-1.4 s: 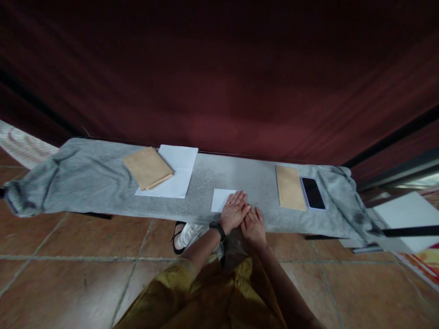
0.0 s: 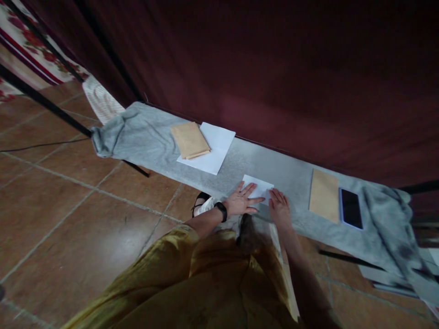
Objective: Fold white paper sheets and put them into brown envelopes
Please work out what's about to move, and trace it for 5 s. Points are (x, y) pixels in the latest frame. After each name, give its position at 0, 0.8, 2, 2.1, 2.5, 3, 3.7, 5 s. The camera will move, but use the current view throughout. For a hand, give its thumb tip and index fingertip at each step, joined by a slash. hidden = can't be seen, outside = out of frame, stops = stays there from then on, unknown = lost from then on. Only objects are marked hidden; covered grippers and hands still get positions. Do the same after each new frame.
folded white paper: (257, 190) (256, 188) (275, 179) (280, 182) (264, 188) stops
left hand: (256, 211)/(263, 199) (258, 191)/(256, 179) (254, 175)/(256, 181) (258, 181)/(259, 186) (253, 188)/(251, 173) (256, 196)/(261, 187) (260, 201)/(261, 188) (253, 188)/(251, 176)
right hand: (270, 200)/(268, 190) (262, 200)/(267, 189) (273, 193)/(267, 186) (279, 191)/(267, 187) (279, 196)/(284, 189) (273, 198)/(275, 188) (267, 197)/(272, 186) (262, 193)/(265, 183)

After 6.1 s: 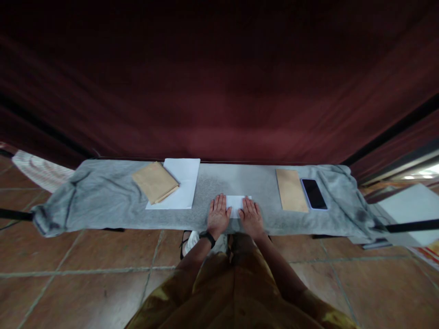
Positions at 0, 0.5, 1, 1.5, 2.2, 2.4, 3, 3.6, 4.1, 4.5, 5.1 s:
left hand: (229, 208)/(225, 197) (241, 216)/(238, 202) (230, 216)/(228, 203) (222, 216)/(228, 210) (227, 203)/(226, 204) (226, 207)/(225, 200) (234, 211)/(233, 201) (231, 212)/(229, 199) (238, 213)/(235, 201) (241, 214)/(239, 201) (239, 215)/(239, 201)
right hand: (240, 212)/(243, 200) (243, 212)/(245, 200) (243, 211)/(245, 200) (245, 215)/(245, 205) (253, 198)/(250, 196) (252, 197)/(250, 193) (240, 210)/(240, 198) (234, 209)/(234, 200) (244, 209)/(245, 198) (246, 210)/(245, 198) (239, 210)/(238, 200)

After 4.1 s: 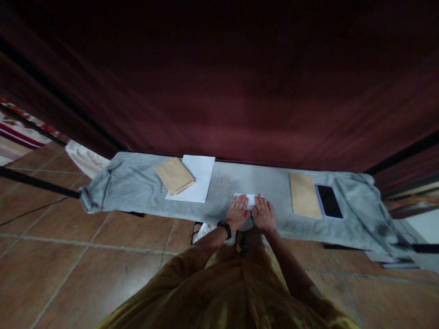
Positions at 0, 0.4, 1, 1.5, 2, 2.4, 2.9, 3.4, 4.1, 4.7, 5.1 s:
left hand: (248, 211)/(246, 199) (251, 213)/(251, 200) (249, 214)/(250, 200) (250, 214)/(249, 200) (249, 215)/(247, 201) (245, 214)/(240, 199) (242, 210)/(242, 199) (239, 211)/(238, 199) (242, 210)/(242, 199) (253, 208)/(251, 196) (253, 208)/(250, 196)
right hand: (255, 209)/(256, 198) (256, 209)/(256, 198) (249, 208)/(249, 199) (249, 209)/(250, 199) (250, 209)/(251, 199) (257, 209)/(261, 199) (245, 209)/(244, 200) (257, 210)/(262, 198) (247, 210)/(249, 198) (251, 211)/(251, 198) (255, 209)/(256, 198)

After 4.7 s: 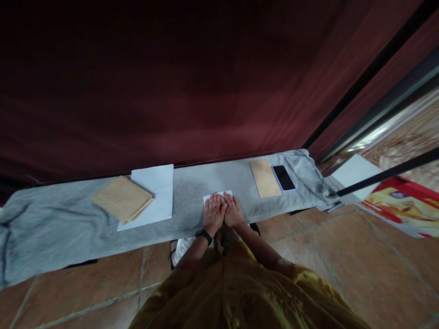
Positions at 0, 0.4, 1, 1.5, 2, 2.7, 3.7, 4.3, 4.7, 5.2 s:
left hand: (224, 206)/(220, 196) (224, 207)/(219, 196) (223, 208)/(218, 196) (220, 209)/(219, 197) (216, 208)/(211, 197) (209, 200)/(211, 196) (208, 218)/(214, 213) (218, 212)/(214, 201) stops
right hand: (223, 209)/(220, 197) (227, 206)/(225, 195) (232, 202)/(232, 193) (221, 204)/(221, 195) (227, 203)/(227, 193) (227, 203)/(227, 193) (224, 210)/(220, 201) (223, 213)/(222, 202) (223, 208)/(224, 197) (219, 202)/(217, 195)

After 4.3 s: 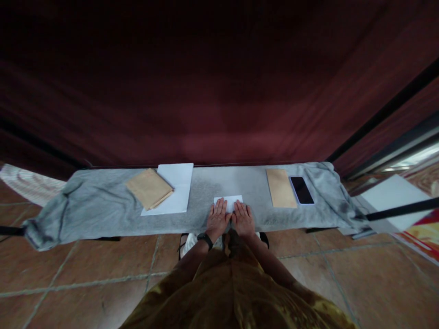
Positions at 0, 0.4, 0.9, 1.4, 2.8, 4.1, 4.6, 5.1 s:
right hand: (234, 215)/(234, 204) (235, 210)/(237, 200) (232, 204)/(230, 197) (234, 201)/(232, 196) (238, 218)/(237, 207) (237, 214)/(237, 203) stops

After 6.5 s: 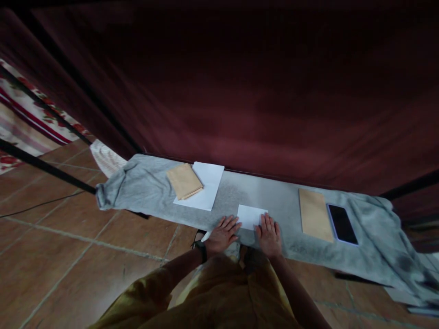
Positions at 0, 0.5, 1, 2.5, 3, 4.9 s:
left hand: (238, 238)/(242, 226) (249, 245)/(249, 229) (257, 228)/(253, 212) (253, 225)/(248, 210) (251, 225)/(248, 210) (185, 191)/(180, 196)
right hand: (258, 228)/(262, 216) (254, 229)/(254, 217) (257, 234)/(257, 219) (266, 231)/(269, 219) (256, 231)/(258, 219) (251, 225)/(253, 214)

